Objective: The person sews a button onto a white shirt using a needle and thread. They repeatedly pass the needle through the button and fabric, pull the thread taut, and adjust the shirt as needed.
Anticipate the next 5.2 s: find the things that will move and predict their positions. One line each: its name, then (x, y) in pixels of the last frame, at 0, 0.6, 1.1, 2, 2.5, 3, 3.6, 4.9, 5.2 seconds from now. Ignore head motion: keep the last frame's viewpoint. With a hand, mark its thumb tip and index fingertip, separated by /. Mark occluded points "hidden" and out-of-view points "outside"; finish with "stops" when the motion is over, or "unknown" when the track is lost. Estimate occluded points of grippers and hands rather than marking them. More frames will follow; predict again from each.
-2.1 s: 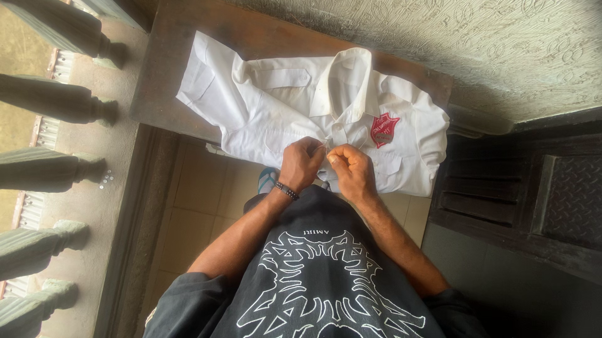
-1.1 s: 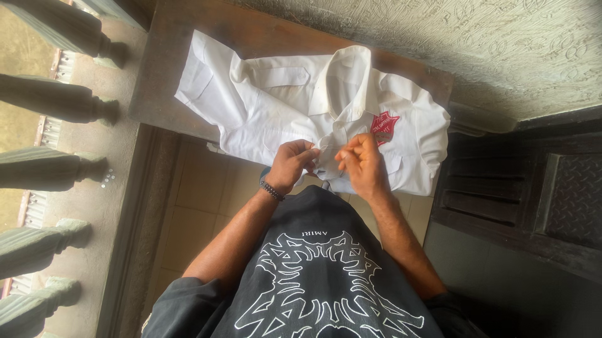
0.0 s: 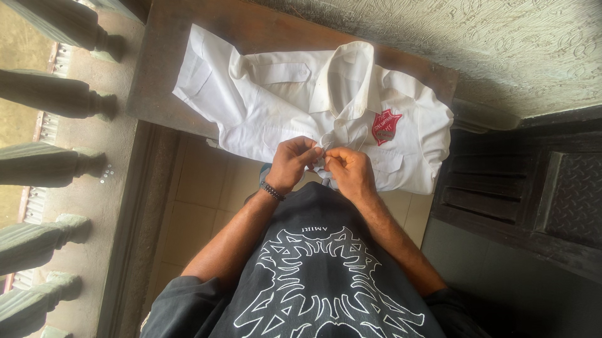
needle with white thread: (324, 153) (323, 150) (323, 151) (319, 150) (325, 159) (336, 146) (336, 135) (327, 160) (330, 143)
right hand: (328, 158)/(325, 157) (325, 155)/(323, 157) (325, 154)/(322, 158) (323, 153)/(321, 157) (329, 161)/(330, 160) (341, 159)/(342, 147) (339, 135)/(341, 136) (331, 165)/(330, 159) (335, 142)/(334, 140)

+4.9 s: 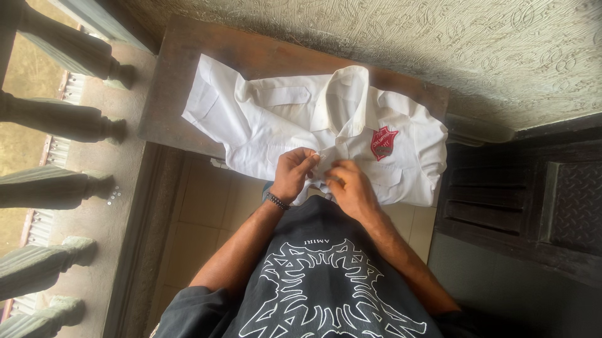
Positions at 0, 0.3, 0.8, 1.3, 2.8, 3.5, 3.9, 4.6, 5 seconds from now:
needle with white thread: (326, 173) (329, 157) (329, 158) (412, 129) (392, 123) (324, 159) (339, 148) (371, 120) (366, 129)
right hand: (331, 177)/(329, 172) (334, 156)/(333, 154) (334, 154)/(333, 156) (446, 105)/(441, 103) (403, 115)/(398, 115) (328, 163)/(327, 153) (345, 146)/(343, 145) (375, 111)/(372, 113) (364, 125)/(364, 126)

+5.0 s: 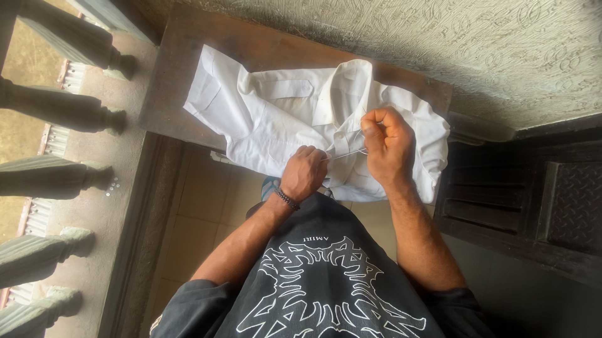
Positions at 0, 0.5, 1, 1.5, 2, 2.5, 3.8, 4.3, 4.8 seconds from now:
white shirt with red badge: (315, 129) (314, 131) (315, 130) (325, 131) (324, 135) (321, 137) (296, 131) (305, 130) (313, 130)
needle with white thread: (369, 126) (379, 123) (353, 140) (347, 160) (371, 145) (390, 128) (353, 140) (340, 148) (330, 165)
left hand: (324, 161)/(324, 158) (324, 164)/(319, 162) (320, 158)/(317, 160) (323, 154)/(321, 155) (334, 165)/(328, 164) (333, 168)/(330, 165) (303, 168)/(296, 164) (307, 162)/(305, 163) (304, 152)/(309, 157)
right hand: (367, 121)/(367, 123) (380, 114)/(378, 116) (356, 132)/(358, 132) (350, 152)/(350, 149) (374, 136)/(374, 135) (396, 123)/(394, 126) (359, 141)/(355, 136) (349, 147)/(343, 144) (339, 167)/(335, 167)

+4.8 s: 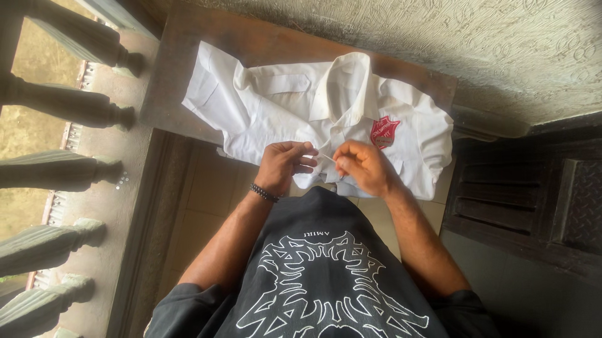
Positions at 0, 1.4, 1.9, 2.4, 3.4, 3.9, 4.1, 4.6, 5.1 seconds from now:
needle with white thread: (330, 159) (313, 154) (325, 143) (329, 145) (472, 143) (543, 146) (502, 142) (395, 132) (334, 134)
left hand: (304, 146)/(310, 151) (296, 152)/(295, 154) (305, 153)/(305, 151) (319, 157)/(319, 156) (302, 153)/(300, 151) (300, 155)/(298, 155) (300, 155)/(298, 154) (300, 155)/(299, 153) (304, 154)/(302, 152)
right hand: (340, 160)/(335, 161) (317, 157)/(315, 155) (335, 141)/(331, 140) (339, 144)/(336, 143) (534, 111)/(532, 109) outside/(595, 152) unknown

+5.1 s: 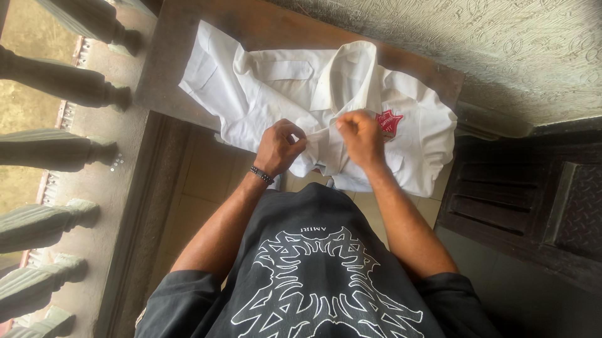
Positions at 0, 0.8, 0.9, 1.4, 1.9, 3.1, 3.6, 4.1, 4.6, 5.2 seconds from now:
needle with white thread: (336, 123) (371, 103) (372, 103) (378, 103) (368, 106) (374, 102) (373, 103) (383, 102) (368, 99) (386, 125)
left hand: (304, 142)/(302, 140) (304, 138)/(302, 135) (305, 139)/(302, 136) (312, 147)/(309, 145) (308, 143)/(309, 138) (312, 148)/(312, 137) (315, 145)/(311, 142) (321, 148)/(319, 149) (319, 148)/(315, 150) (316, 147)/(313, 148)
right hand: (339, 122)/(340, 121) (385, 100)/(381, 98) (386, 100)/(383, 99) (391, 97)/(387, 99) (377, 99)/(375, 103) (389, 94)/(385, 98) (389, 94)/(385, 97) (392, 93)/(388, 94) (378, 92)/(370, 91) (397, 128)/(397, 119)

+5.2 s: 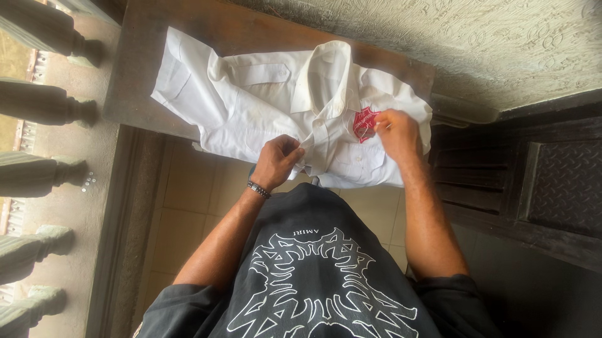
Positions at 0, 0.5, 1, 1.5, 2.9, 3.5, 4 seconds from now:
small razor blade: (364, 132) (364, 133) (394, 122) (413, 146) (302, 147) (300, 148) hidden
right hand: (378, 126)/(377, 118) (368, 135)/(373, 130) (390, 130)/(401, 122) (411, 150)/(419, 144) (302, 153)/(303, 153) (294, 153)/(300, 154) (292, 162)/(297, 162)

